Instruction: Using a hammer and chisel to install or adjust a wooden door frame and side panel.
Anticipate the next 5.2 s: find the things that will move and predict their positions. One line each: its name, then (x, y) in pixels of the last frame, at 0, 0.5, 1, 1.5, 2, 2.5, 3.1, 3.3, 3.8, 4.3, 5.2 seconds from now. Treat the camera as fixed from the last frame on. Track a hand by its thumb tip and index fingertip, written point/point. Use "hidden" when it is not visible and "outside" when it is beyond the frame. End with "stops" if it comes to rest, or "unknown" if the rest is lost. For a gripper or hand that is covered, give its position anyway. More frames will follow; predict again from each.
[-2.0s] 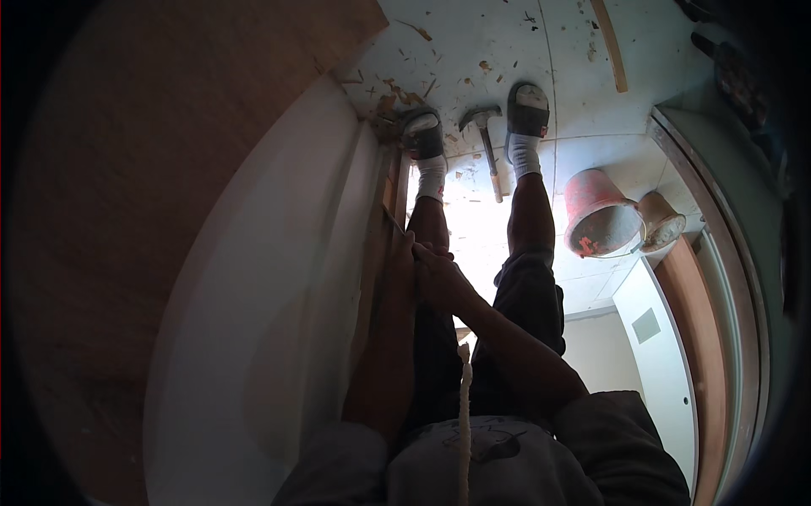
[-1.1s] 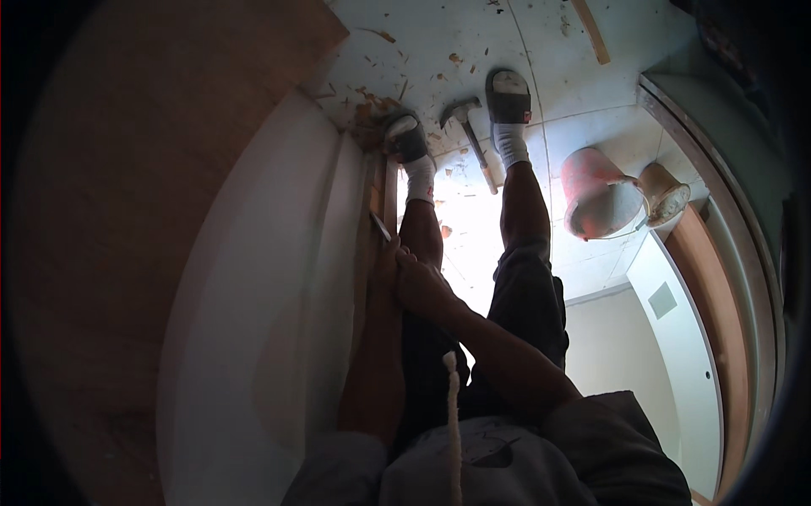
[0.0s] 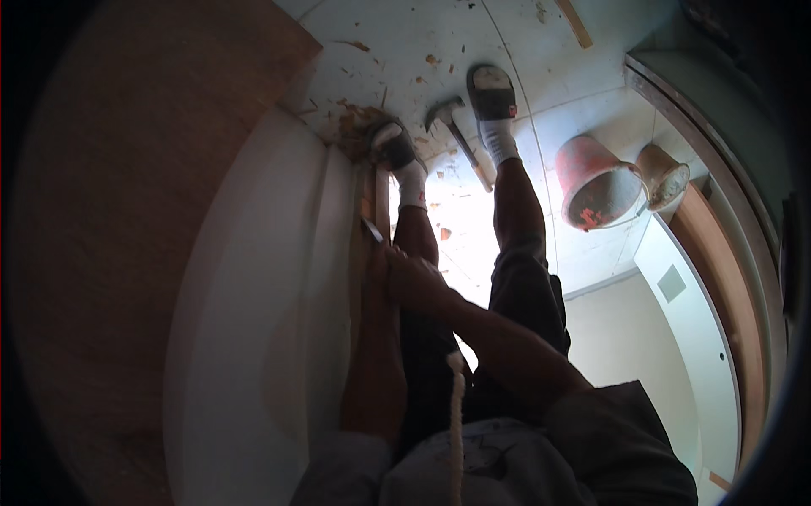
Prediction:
blue-handled chisel: (378, 235) (396, 209) (377, 225) (389, 222) (373, 244) (373, 251) (382, 224) (389, 232) (432, 218) (481, 251) (575, 392)
left hand: (385, 241)/(393, 250) (396, 220)/(407, 228) (381, 220)/(391, 230) (381, 224)/(393, 235) (390, 241)/(400, 253) (396, 247)/(409, 257) (391, 220)/(403, 232) (414, 229)/(427, 238) (424, 217)/(430, 230) (438, 204)/(441, 209) (539, 282)/(521, 260)
right hand: (388, 249)/(389, 242) (397, 244)/(397, 238) (388, 259)/(389, 250) (388, 253)/(388, 239) (403, 277)/(395, 259) (408, 280)/(398, 260) (396, 256)/(391, 232) (426, 267)/(421, 240) (461, 260)/(464, 237) (529, 284)/(518, 250) (562, 359)/(570, 339)

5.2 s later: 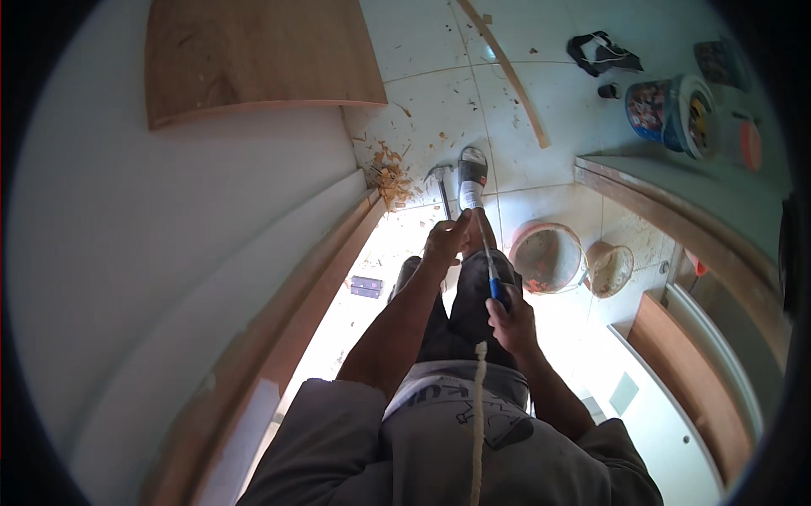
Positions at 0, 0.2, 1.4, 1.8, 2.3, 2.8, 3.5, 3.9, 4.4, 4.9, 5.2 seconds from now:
blue-handled chisel: (490, 263) (480, 311) (535, 355) (480, 274) (461, 208) stops
white door with vent: (653, 430) (653, 430) (653, 430) (653, 430) (653, 430) (653, 430) (653, 430) (653, 430) (653, 430) (708, 463) (713, 448)
left hand: (467, 214)/(461, 231) (489, 257)/(489, 262) (521, 335)/(512, 341) (463, 335)/(463, 341) (447, 326)/(447, 335) (431, 310)/(427, 315) (626, 373)/(619, 370) (660, 376)/(649, 369) (701, 425)/(704, 413) (712, 442)/(713, 430) (713, 442)/(714, 430)
right hand: (487, 304)/(496, 292) (469, 337)/(485, 323) (520, 358)/(518, 361) (478, 282)/(481, 284) (459, 221)/(464, 220) (487, 289)/(488, 287) (537, 412)/(530, 411) (556, 407)/(551, 407) (607, 436)/(604, 434) (640, 494)/(639, 487) (650, 491)/(652, 480)

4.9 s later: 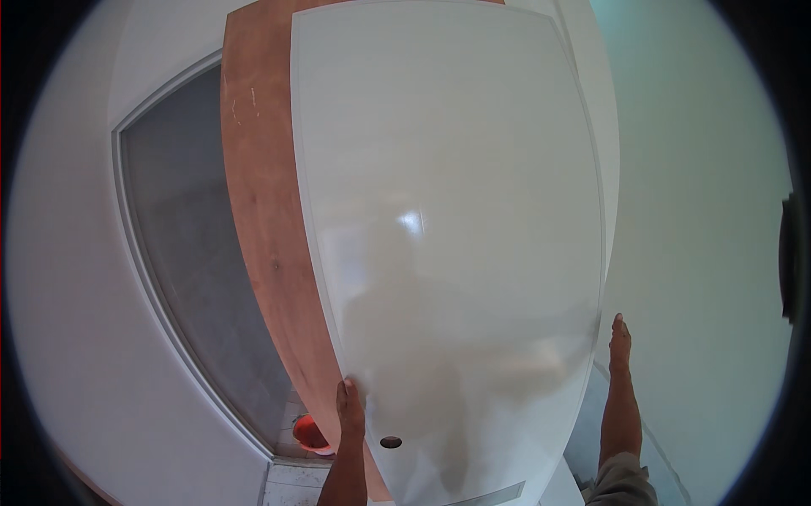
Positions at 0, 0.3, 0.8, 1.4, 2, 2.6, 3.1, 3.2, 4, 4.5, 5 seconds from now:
white door with vent: (454, 266) (451, 268) (480, 342) (361, 401) (230, 430) (149, 447) (103, 420) (100, 410) (93, 416) (88, 391) (60, 349)
left hand: (347, 380)/(355, 382) (343, 382)/(352, 383) (349, 401)/(351, 412) (155, 377)/(181, 393) (60, 402)/(70, 388) unknown
right hand: (618, 317)/(615, 322) (600, 301)/(591, 310) (636, 301)/(623, 305) (596, 330)/(592, 330) (414, 405)/(433, 401) (290, 367)/(303, 358) (213, 315)/(223, 317) (209, 310)/(215, 313) (170, 319)/(178, 331) (170, 325)/(177, 332) (158, 336)/(165, 350)

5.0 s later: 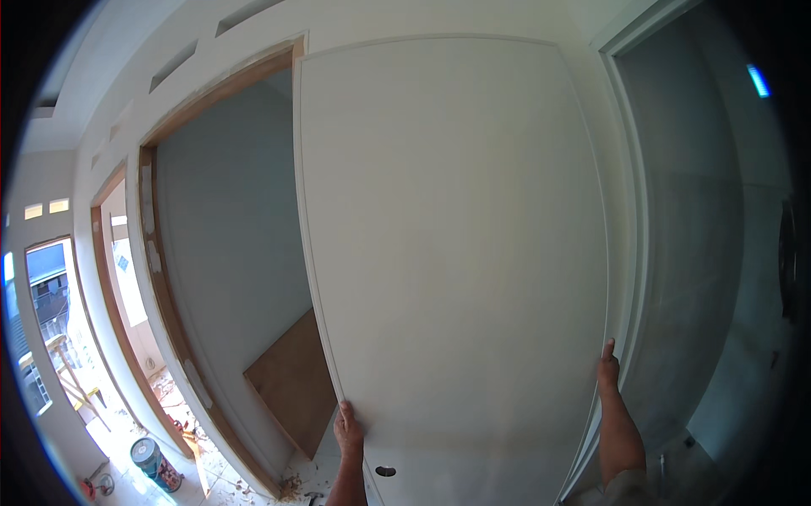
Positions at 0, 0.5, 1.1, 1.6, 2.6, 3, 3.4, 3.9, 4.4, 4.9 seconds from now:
white door with vent: (456, 285) (462, 280) (265, 464) stops
left hand: (340, 403)/(355, 411) (368, 464)/(368, 470) outside (693, 469)/(692, 463) unknown
right hand: (609, 340)/(601, 353) (558, 459)/(560, 469) unknown

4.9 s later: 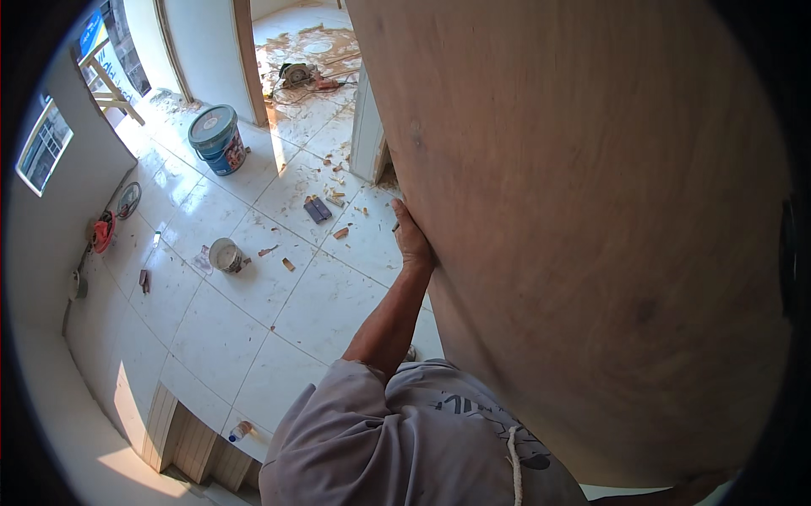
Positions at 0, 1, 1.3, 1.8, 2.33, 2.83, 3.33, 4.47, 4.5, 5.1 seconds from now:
brown plywood door: (583, 247) (491, 79) (401, 62) (304, 97) (297, 139) (318, 155) (349, 163) (382, 144) (383, 144) (386, 157)
left hand: (394, 204)/(419, 195) (351, 171)/(356, 185) (368, 67)/(328, 33) (355, 130)/(380, 94) (330, 168)/(342, 143) (327, 173)/(337, 151) (335, 164)/(345, 145) (353, 122)/(367, 112) stops

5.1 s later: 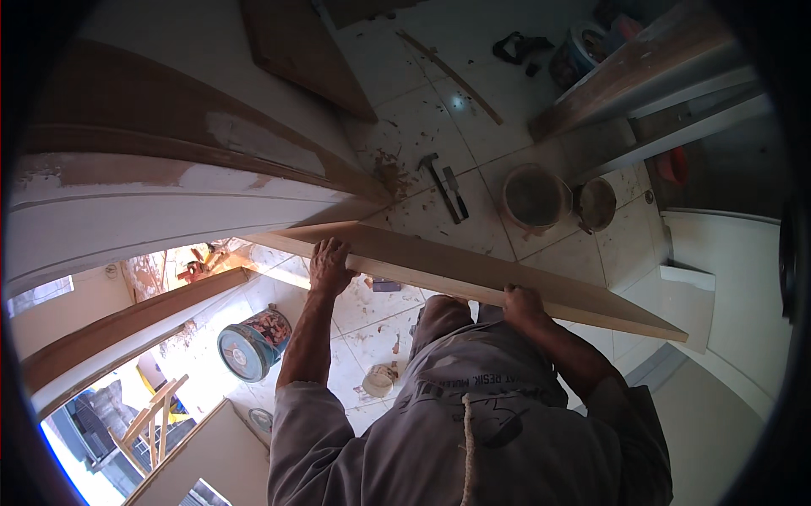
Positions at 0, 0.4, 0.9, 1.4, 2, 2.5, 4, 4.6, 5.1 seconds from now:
blue-handled chisel: (455, 191) (455, 191) (455, 191) (455, 191) (455, 191) (455, 191) (447, 191) (472, 214) (480, 235)
claw hammer: (441, 187) (441, 187) (441, 187) (441, 187) (441, 187) (441, 187) (439, 187) (461, 182) (495, 200)
brown plywood door: (437, 266) (407, 258) (396, 255) (424, 275) (384, 262) (443, 277) stops
left hand: (356, 272)/(350, 248) (364, 254)/(355, 238) (416, 333)/(403, 331) (439, 357)/(431, 359) (375, 365)/(371, 366) (303, 235)/(296, 229) (263, 266)/(260, 273) (284, 234)/(286, 241) (470, 253)/(464, 212)
right hand: (504, 307)/(509, 290) (499, 295)/(505, 279) (504, 293)/(504, 266) (507, 299)/(503, 278) (416, 326)/(420, 310) (476, 225)/(483, 224) (442, 207)/(448, 204) (455, 198)/(457, 203) (482, 212)/(470, 217)

